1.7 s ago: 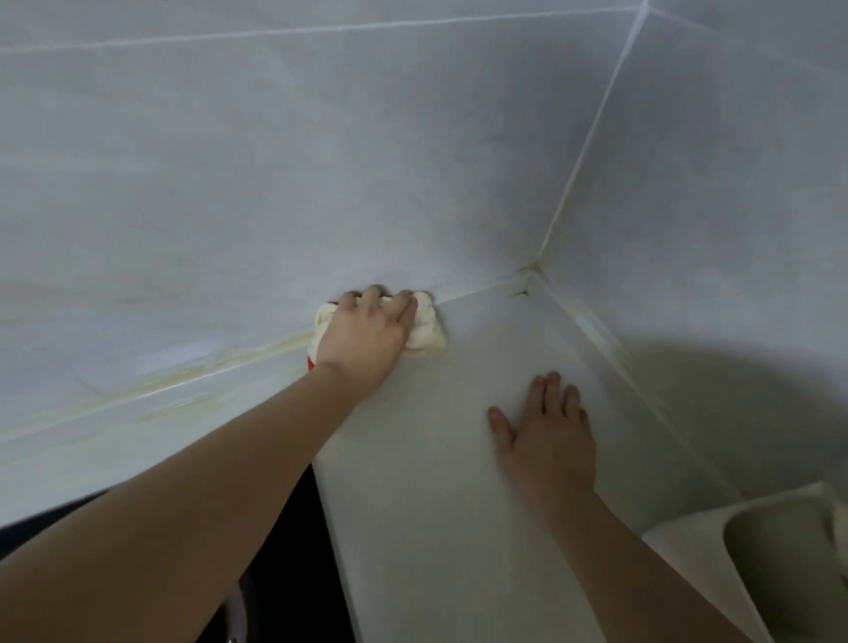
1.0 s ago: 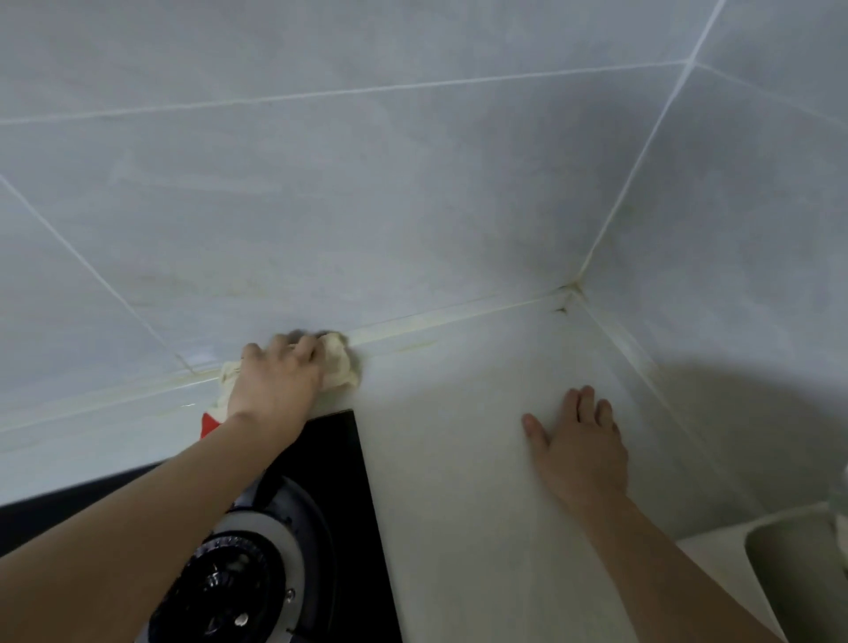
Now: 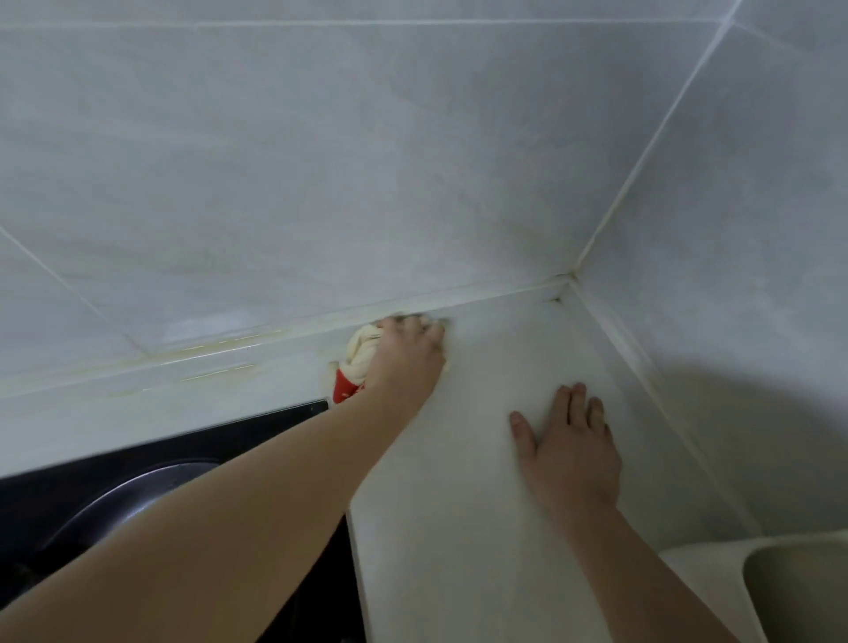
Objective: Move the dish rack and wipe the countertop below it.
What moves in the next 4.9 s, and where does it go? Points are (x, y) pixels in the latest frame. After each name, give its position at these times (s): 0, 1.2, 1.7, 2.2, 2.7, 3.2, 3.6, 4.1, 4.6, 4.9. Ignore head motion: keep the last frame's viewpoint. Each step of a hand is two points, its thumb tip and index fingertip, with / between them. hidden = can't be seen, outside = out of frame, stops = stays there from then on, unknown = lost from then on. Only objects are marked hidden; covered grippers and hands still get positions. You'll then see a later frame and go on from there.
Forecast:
cream rag with red print: (371, 353) (414, 326) (302, 355) (438, 487) (433, 577) (439, 567) (444, 563) (430, 553) (514, 478) outside
white utensil rack with spatula and knife: (768, 593) (768, 593) (768, 593) (768, 593) (770, 634) (680, 463) (616, 332) stops
left hand: (425, 353)/(436, 328) (415, 326)/(435, 295) (283, 368)/(299, 337) (401, 523)/(449, 475) outside/(488, 583) outside/(490, 583) outside/(493, 581) outside/(467, 579) (545, 548)/(560, 487) outside
right hand: (519, 414)/(570, 390) (519, 415)/(569, 388) (526, 409)/(574, 388) outside outside outside/(739, 614) (591, 443)/(629, 429) (578, 625)/(566, 588) outside outside

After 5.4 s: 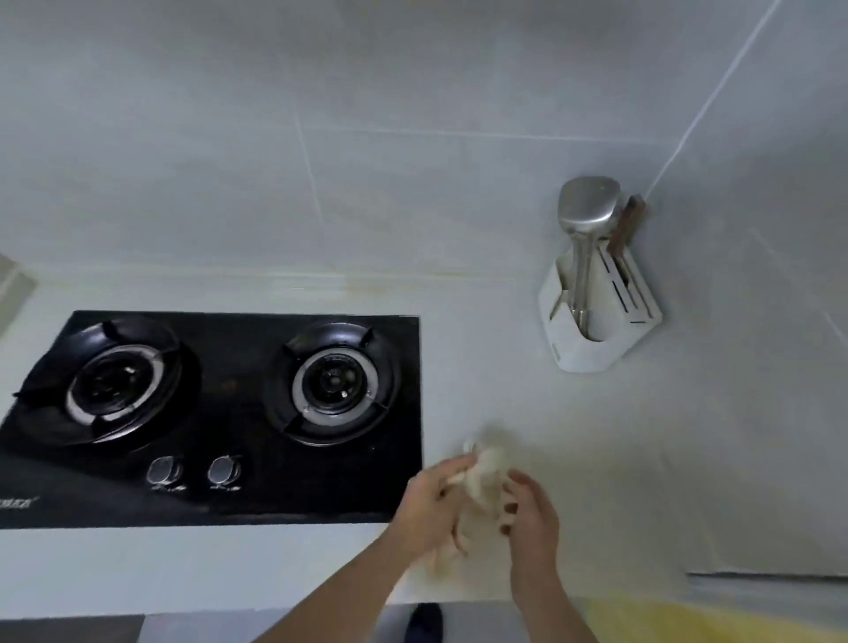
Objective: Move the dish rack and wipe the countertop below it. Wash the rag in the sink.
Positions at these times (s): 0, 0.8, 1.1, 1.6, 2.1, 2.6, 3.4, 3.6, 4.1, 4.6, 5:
cream rag with red print: (480, 484) outside outside hidden hidden hidden hidden hidden hidden hidden hidden
left hand: (454, 498)/(481, 473) outside outside unknown
right hand: (505, 483)/(501, 478) outside outside unknown

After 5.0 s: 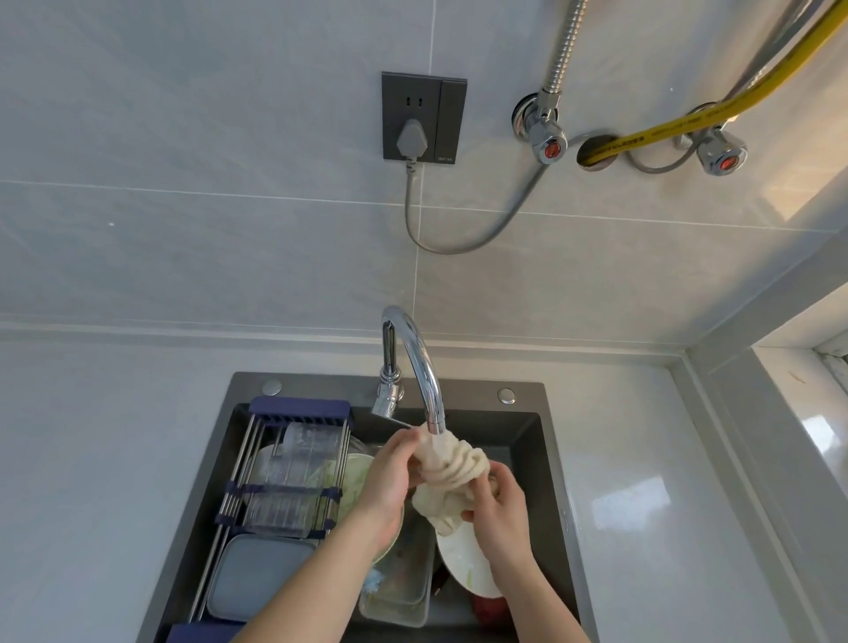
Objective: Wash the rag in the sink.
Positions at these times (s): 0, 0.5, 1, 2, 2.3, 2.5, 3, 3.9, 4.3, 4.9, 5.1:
cream rag with red print: (448, 475) (432, 464) (440, 469) (426, 465) (427, 472) (419, 462) (445, 467) (436, 494) (443, 506) (443, 476) (440, 476)
left hand: (416, 428)/(438, 438) (441, 450)/(444, 444) (413, 427)/(452, 444) (417, 484)/(435, 461) (413, 492)/(412, 456) (442, 529)/(424, 464) (470, 465)/(461, 453) (430, 451)/(435, 471) (453, 441)/(465, 476) (434, 461)/(445, 468) (433, 452)/(452, 460)
right hand: (472, 465)/(467, 465) (448, 460)/(436, 440) (450, 465)/(474, 436) (423, 428)/(426, 460) (438, 434)/(431, 458) (425, 434)/(426, 457) (476, 467)/(465, 447) (465, 479)/(451, 464) (455, 471)/(450, 491) (453, 462)/(469, 457) (448, 443)/(440, 455)

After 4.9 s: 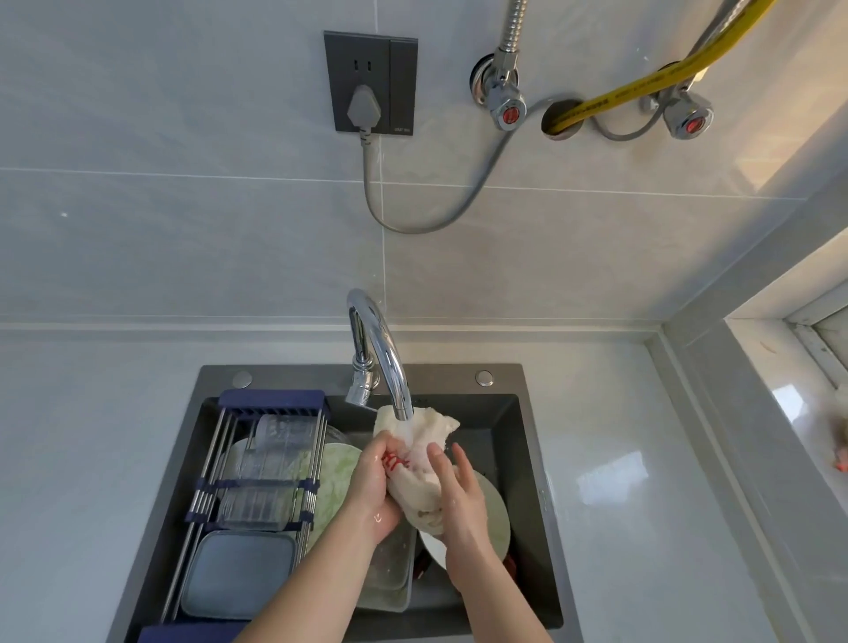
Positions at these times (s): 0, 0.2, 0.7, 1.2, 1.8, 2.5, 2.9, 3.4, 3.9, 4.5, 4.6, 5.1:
cream rag with red print: (416, 461) (413, 462) (399, 451) (404, 474) (411, 470) (402, 451) (394, 459) (405, 456) (424, 469) (445, 493) (450, 490) (416, 469)
left hand: (407, 447)/(418, 453) (405, 438)/(426, 445) (406, 423)/(408, 441) (398, 438)/(407, 455) (360, 414)/(397, 437) (330, 415)/(380, 428) (357, 435)/(361, 439) (422, 506)/(391, 423) (434, 478)/(426, 457) (393, 433)/(411, 417) (397, 475)/(411, 431) (432, 480)/(413, 436)
right hand: (424, 447)/(444, 441) (420, 429)/(413, 441) (410, 436)/(404, 456) (396, 434)/(413, 470) (438, 474)/(432, 491) (393, 496)/(444, 440) (402, 449)/(413, 444) (403, 433)/(408, 430) (421, 444)/(424, 454) (460, 467)/(458, 466) (463, 471)/(456, 467) (435, 444)/(422, 446)

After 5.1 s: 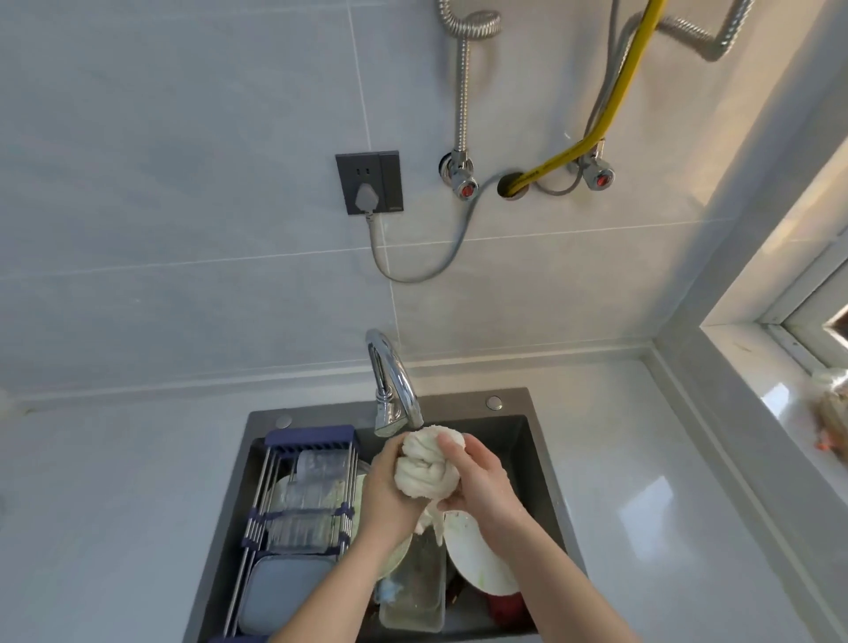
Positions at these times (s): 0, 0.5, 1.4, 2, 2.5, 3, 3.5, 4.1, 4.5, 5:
cream rag with red print: (427, 464) (441, 455) (464, 485) (447, 483) (461, 504) (443, 454) (476, 449) (477, 438) (470, 436) (463, 407)
left hand: (442, 475)/(424, 441) (451, 484)/(458, 459) (438, 490)/(452, 469) (441, 509)/(448, 487) (434, 500)/(448, 489) (462, 462)/(453, 446) (500, 441)/(495, 443) (494, 414)/(490, 424) (506, 435)/(502, 434) (495, 438)/(493, 413)
right hand: (438, 438)/(429, 443) (477, 505)/(435, 444) (470, 522)/(480, 507) (457, 539)/(466, 447) (462, 539)/(470, 533) (466, 520)/(503, 462) (511, 470)/(507, 454) (497, 486)/(527, 451) (478, 486)/(512, 419) (461, 485)/(460, 466)

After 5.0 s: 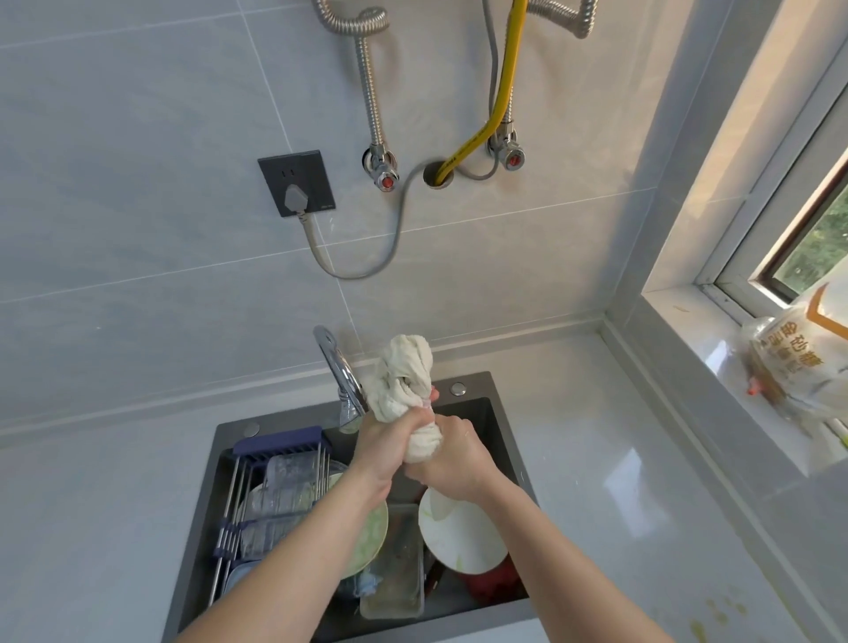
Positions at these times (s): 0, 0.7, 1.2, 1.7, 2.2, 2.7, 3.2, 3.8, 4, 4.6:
cream rag with red print: (404, 391) (383, 400) (390, 425) (368, 404) (383, 399) (373, 402) (373, 407) (364, 409) (357, 404) (370, 417)
left hand: (433, 416)/(433, 393) (413, 386)/(409, 390) (422, 409)/(432, 416) (406, 410)/(399, 408) (421, 417)/(413, 398) (393, 382)/(396, 389) (387, 383)/(391, 397) (394, 396)/(409, 403) (393, 398)/(401, 405) (393, 428)/(401, 417)
right hand: (408, 466)/(408, 448) (407, 487)/(447, 415) (420, 444)/(426, 395) (395, 448)/(406, 434) (381, 463)/(388, 432) (416, 459)/(412, 447) (432, 453)/(438, 437) (400, 448)/(403, 387) (396, 439)/(404, 409) (386, 468)/(402, 448)

